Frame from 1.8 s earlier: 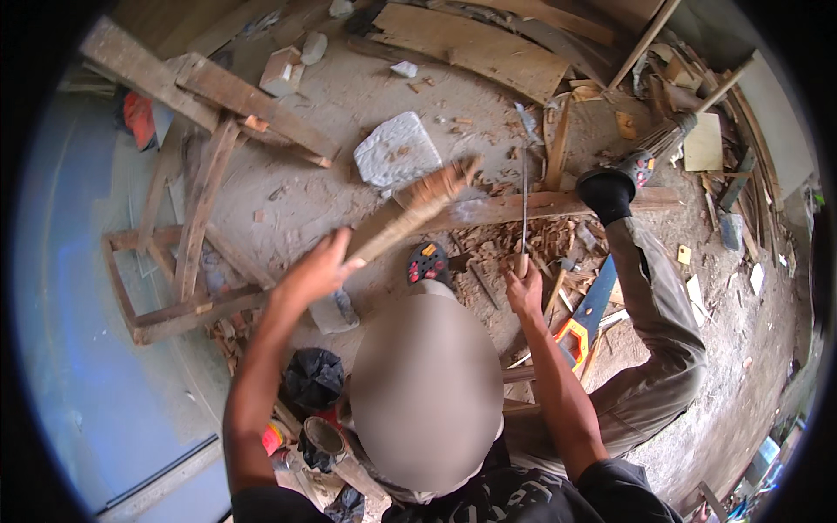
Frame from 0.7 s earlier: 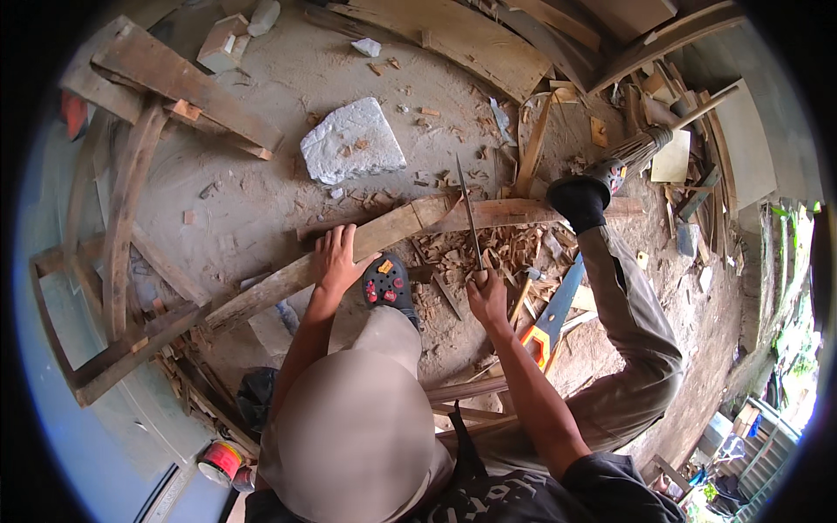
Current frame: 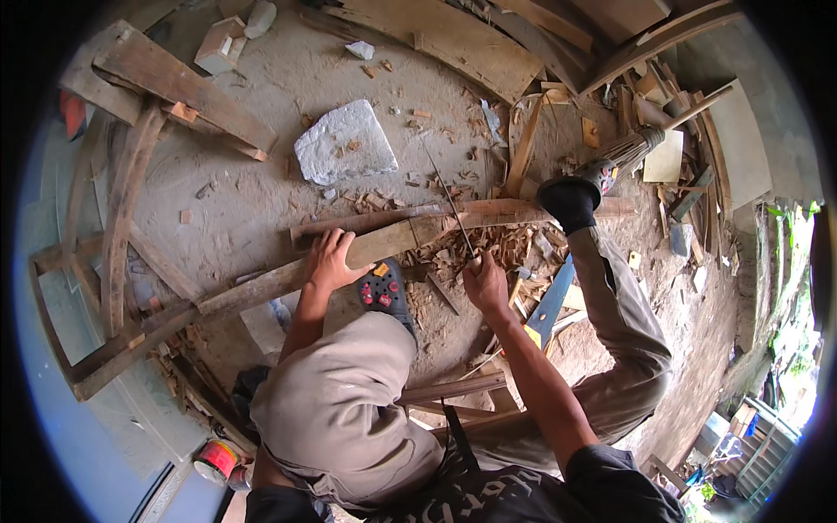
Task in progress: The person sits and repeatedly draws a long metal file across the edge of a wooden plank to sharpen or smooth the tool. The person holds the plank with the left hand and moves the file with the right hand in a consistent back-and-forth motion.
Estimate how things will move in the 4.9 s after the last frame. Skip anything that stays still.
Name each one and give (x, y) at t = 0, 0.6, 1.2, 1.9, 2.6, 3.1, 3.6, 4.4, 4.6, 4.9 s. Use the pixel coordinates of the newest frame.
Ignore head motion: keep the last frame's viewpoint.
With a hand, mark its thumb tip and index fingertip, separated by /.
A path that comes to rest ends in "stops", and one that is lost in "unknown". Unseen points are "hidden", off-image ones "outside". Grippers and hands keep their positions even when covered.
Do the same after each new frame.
long metal blade (machete or file): (451, 207) (449, 247) (398, 242) (379, 266) (374, 279) (452, 228) (421, 246) (440, 260) (426, 253) (442, 235)
right hand: (468, 267)/(479, 255) (468, 280)/(477, 268) (448, 281)/(458, 270) (454, 274)/(460, 265) (448, 287)/(452, 272) (464, 269)/(477, 269) (450, 274)/(457, 265) (448, 283)/(457, 270) (446, 285)/(456, 272) (455, 287)/(468, 277)

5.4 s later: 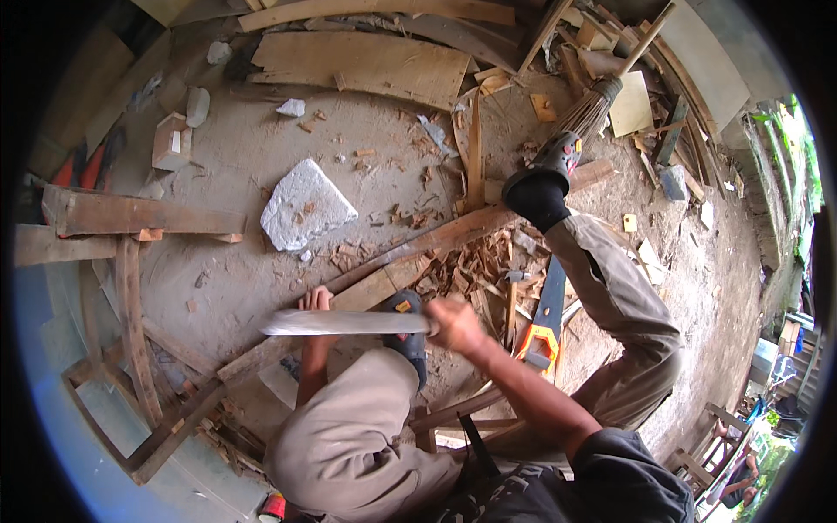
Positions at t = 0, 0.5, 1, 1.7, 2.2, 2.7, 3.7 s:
tapered wooden plank: (324, 314) (329, 314) (323, 287) (322, 298) (324, 324) (342, 321) (335, 326)
long metal blade (machete or file): (356, 323) (441, 265) (449, 232) (465, 239) (448, 257) (439, 205) outside
left hand: (358, 313)/(335, 293) (361, 314)/(338, 292) (355, 293)/(331, 267) (354, 296)/(319, 273) (369, 307)/(338, 292) (379, 302)/(354, 297) (376, 308)/(351, 304)
right hand: (431, 316)/(434, 304) (473, 308)/(477, 294) (459, 297)/(464, 289) (474, 314)/(476, 302) (461, 307)/(469, 300) (457, 266)/(467, 269) (502, 119)/(506, 143)

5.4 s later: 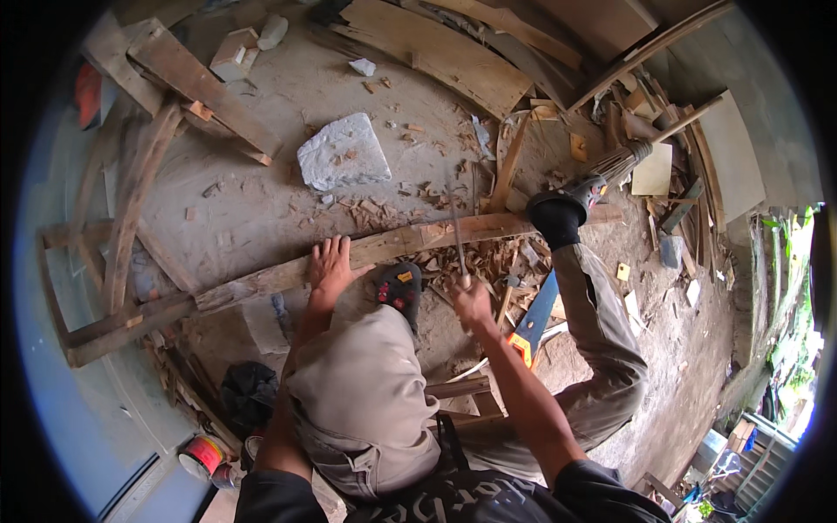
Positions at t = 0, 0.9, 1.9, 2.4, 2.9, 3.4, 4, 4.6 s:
tapered wooden plank: (327, 261) (327, 261) (323, 265) (323, 263) (320, 260) (312, 264) (295, 258) (283, 167)
long metal blade (machete or file): (458, 235) (465, 168) (572, 42) (451, 241) (458, 246) (441, 251) stops
left hand: (369, 267)/(344, 239) (370, 267)/(345, 240) (366, 270)/(341, 245) (371, 269)/(347, 240) (370, 270)/(346, 241) (334, 271)/(298, 266) (288, 259)/(286, 255) (245, 182)/(258, 141)
right hand: (449, 281)/(454, 291) (448, 236)/(453, 241) (491, 140)/(495, 158) (442, 291)/(448, 296) (453, 281)/(458, 273) (439, 305)/(444, 310) (444, 296)/(449, 298) (441, 295)/(439, 299)

